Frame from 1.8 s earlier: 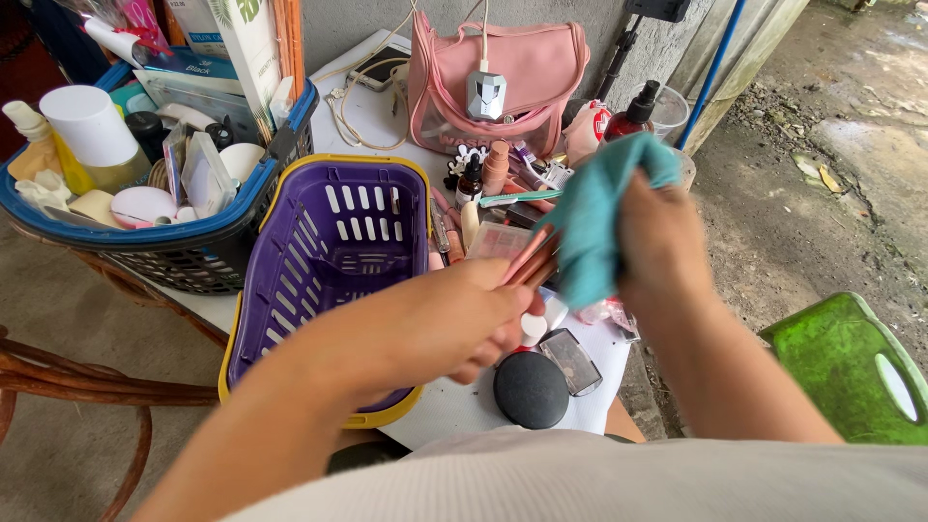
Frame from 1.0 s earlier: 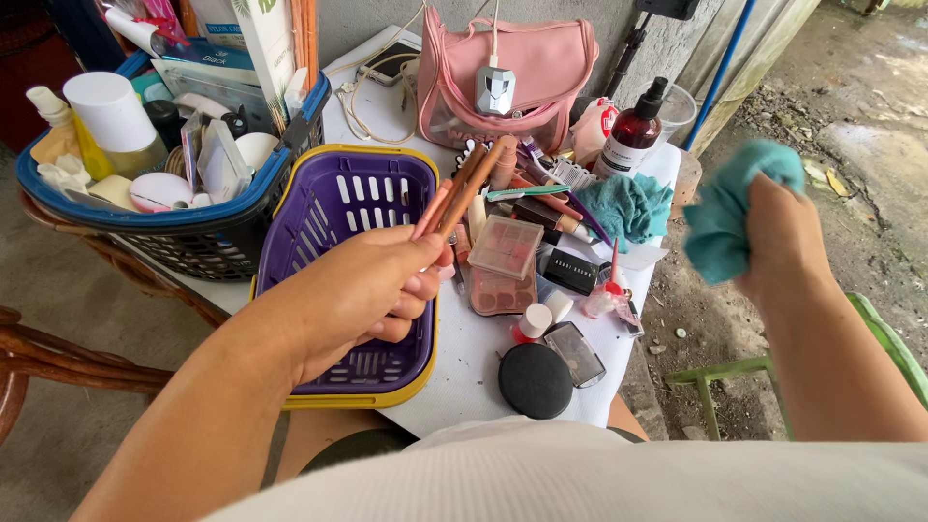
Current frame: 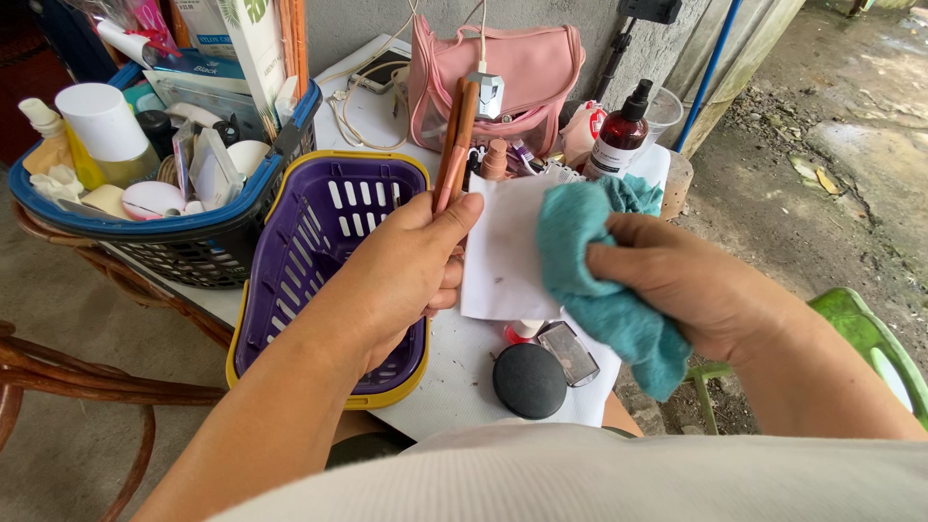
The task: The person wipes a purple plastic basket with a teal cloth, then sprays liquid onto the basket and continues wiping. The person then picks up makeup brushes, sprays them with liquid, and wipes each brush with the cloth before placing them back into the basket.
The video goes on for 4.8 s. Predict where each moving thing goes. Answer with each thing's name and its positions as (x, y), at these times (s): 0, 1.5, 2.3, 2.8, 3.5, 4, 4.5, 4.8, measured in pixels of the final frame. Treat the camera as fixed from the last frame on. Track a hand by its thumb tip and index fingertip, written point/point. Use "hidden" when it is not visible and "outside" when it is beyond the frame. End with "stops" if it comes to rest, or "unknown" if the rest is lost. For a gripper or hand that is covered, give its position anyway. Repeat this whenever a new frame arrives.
teal wiping cloth: (602, 283) (517, 295) (424, 174) (412, 167) (419, 168) (441, 217) (536, 114) (531, 160)
bunch of makeup brushes: (455, 152) (314, 118) (208, 168) (212, 166) (219, 168) (275, 123) (440, 129) (454, 156)
white paper sheet: (508, 249) (390, 213) (341, 248) (336, 248) (341, 254) (362, 241) stops
left hand: (477, 204)/(471, 236) (352, 183)/(336, 187) (226, 226)/(214, 223) (223, 217)/(225, 213) (227, 223)/(226, 220) (284, 169)/(292, 169) (448, 164)/(467, 172) (531, 198)/(510, 179)
right hand: (585, 248)/(567, 248) (466, 200)/(467, 152) (356, 216)/(337, 215) (363, 247)/(338, 247) (374, 251)/(332, 269) (388, 176)/(385, 124) (598, 62)/(546, 59) (542, 141)/(532, 120)

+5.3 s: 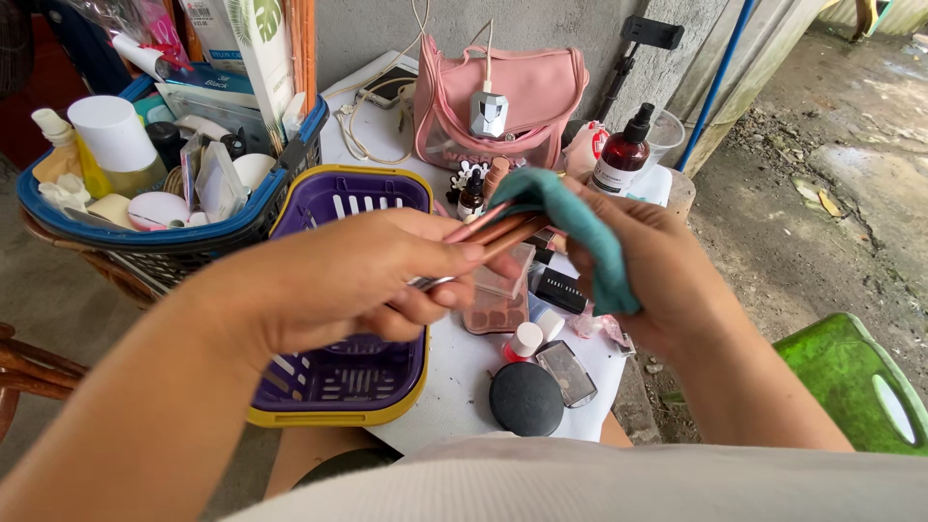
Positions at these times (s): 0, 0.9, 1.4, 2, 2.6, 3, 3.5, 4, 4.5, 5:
teal wiping cloth: (580, 229) (598, 244) (588, 298) (599, 275) (648, 255) (557, 244) (558, 239) (567, 239) (591, 258) (526, 292)
bunch of makeup brushes: (490, 236) (525, 142) (463, 208) (467, 217) (425, 201) (491, 274) (465, 276) (475, 292) (473, 290) (444, 196)
left hand: (480, 255)/(511, 281) (478, 122)/(501, 154) (473, 181)/(514, 202) (480, 176)/(520, 196) (437, 148)/(466, 185) (533, 225)/(542, 261) (517, 246)/(513, 276) (510, 274)/(535, 267) (506, 259)/(532, 252) (460, 172)/(489, 147)
right hand: (596, 184)/(563, 207) (562, 183)/(549, 240) (566, 290)/(540, 273) (621, 217)/(572, 216) (651, 182)/(626, 201) (552, 181)/(534, 178) (549, 231)/(536, 213) (580, 210)/(552, 182) (568, 201)/(553, 196) (518, 235)/(503, 242)

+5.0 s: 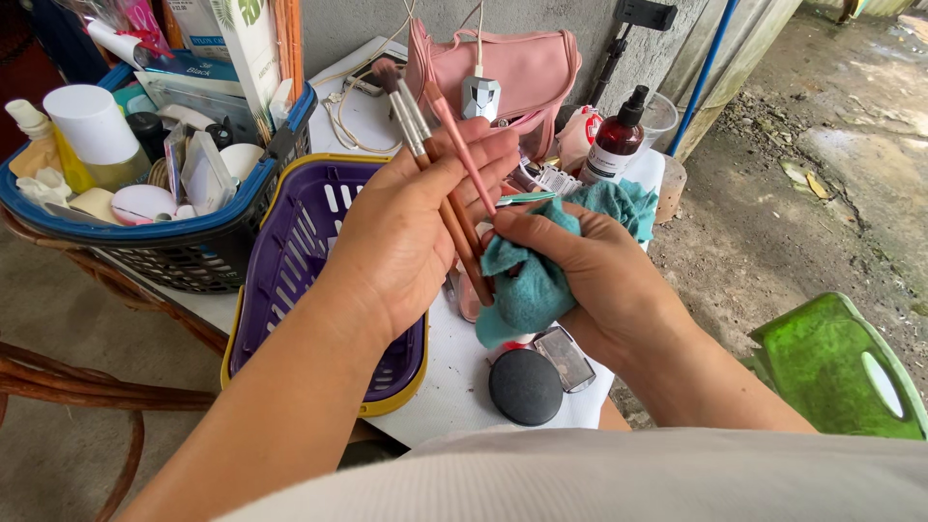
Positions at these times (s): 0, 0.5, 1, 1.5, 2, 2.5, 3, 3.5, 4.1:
teal wiping cloth: (525, 278) (499, 267) (498, 215) (450, 191) (450, 179) (379, 180) (448, 190) (444, 202) (457, 200)
bunch of makeup brushes: (442, 181) (365, 89) (382, 195) (368, 223) (375, 212) (378, 237) (379, 219) (384, 226) (392, 221)
left hand: (459, 156)/(488, 131) (386, 81)/(409, 74) (398, 188)/(412, 184) (394, 223)/(398, 223) (404, 205)/(413, 202) (386, 251)/(390, 230) (386, 227)/(396, 192) (392, 261)/(383, 237) (389, 251)/(384, 226)
right hand: (517, 220)/(501, 228) (487, 188)/(471, 193) (456, 178)/(451, 153) (391, 188)/(379, 167) (394, 170)/(380, 153) (396, 202)/(373, 180) (396, 172)/(377, 136) (396, 202)/(386, 186) (400, 183)/(394, 158)

